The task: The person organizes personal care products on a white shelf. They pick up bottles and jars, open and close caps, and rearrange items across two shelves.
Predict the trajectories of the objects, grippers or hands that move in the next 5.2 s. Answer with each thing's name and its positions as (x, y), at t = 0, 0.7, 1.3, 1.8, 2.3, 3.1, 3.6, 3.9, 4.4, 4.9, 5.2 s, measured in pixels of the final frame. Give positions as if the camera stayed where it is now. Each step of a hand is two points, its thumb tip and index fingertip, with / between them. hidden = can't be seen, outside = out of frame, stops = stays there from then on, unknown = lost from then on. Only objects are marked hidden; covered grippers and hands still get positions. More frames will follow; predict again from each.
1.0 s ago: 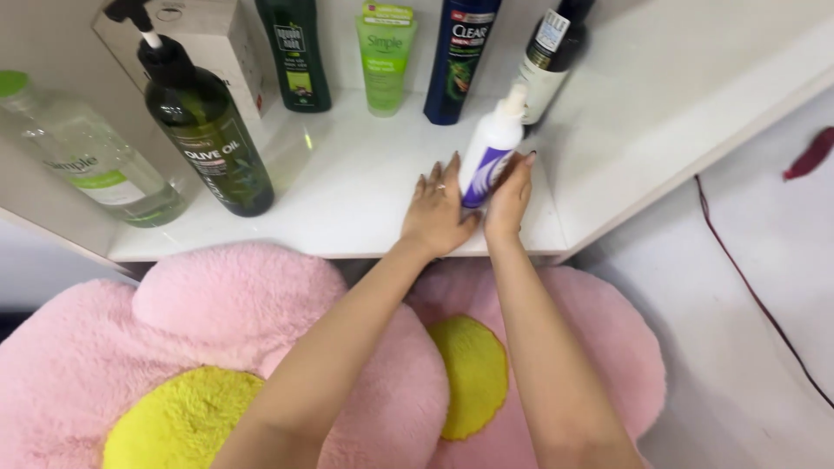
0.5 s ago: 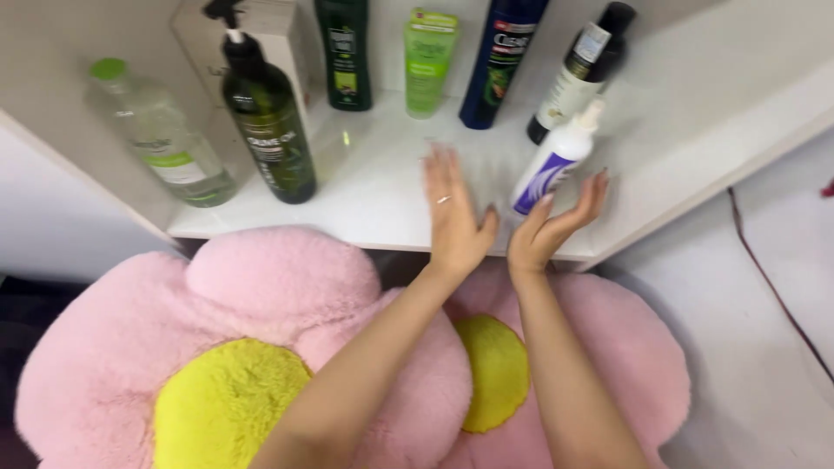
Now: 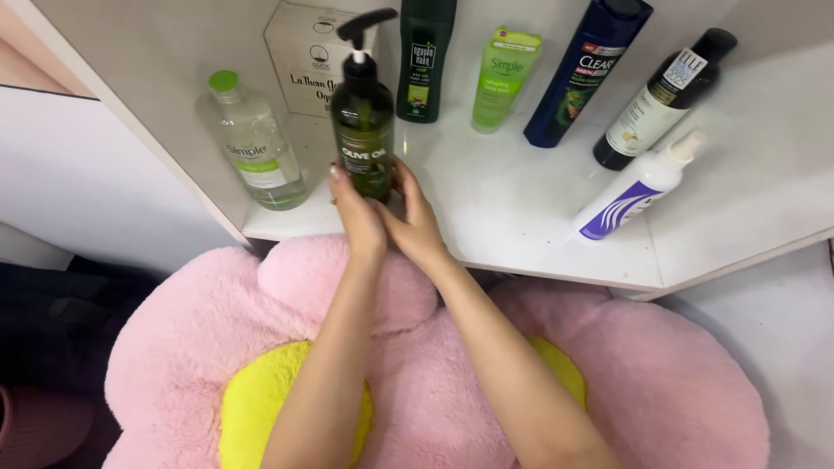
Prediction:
dark green olive oil pump bottle: (364, 130) (465, 145) (463, 137) stops
clear Simple bottle with green cap: (257, 147) (257, 147) (257, 119) (270, 130) (256, 126) (256, 126) (256, 126) (256, 126) (256, 126) (317, 144) (327, 134)
dark purple pump bottle with round pink label: hidden hidden hidden hidden hidden hidden hidden hidden hidden (249, 124) (253, 106)
left hand: (337, 158)/(340, 144) (392, 178)/(345, 159) (310, 169)/(247, 142) (350, 176)/(288, 140) (366, 174)/(274, 146) unknown
right hand: (368, 205)/(393, 155) (482, 164)/(484, 155) (405, 197)/(463, 151) (407, 193)/(459, 152) (399, 194)/(476, 143) unknown

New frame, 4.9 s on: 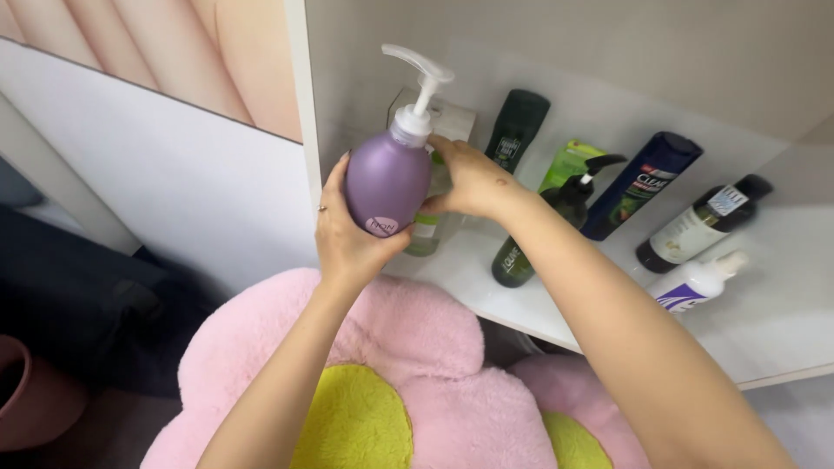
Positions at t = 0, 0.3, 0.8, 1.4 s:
dark purple pump bottle with round pink label: (387, 185) (378, 167) (398, 124) (379, 115)
left hand: (412, 228)/(348, 155) (405, 206)/(341, 152) (408, 176)/(372, 139) (386, 155)/(391, 137)
right hand: (418, 217)/(429, 138) (428, 199)/(439, 152) (440, 199)/(448, 148) (416, 199)/(439, 109)

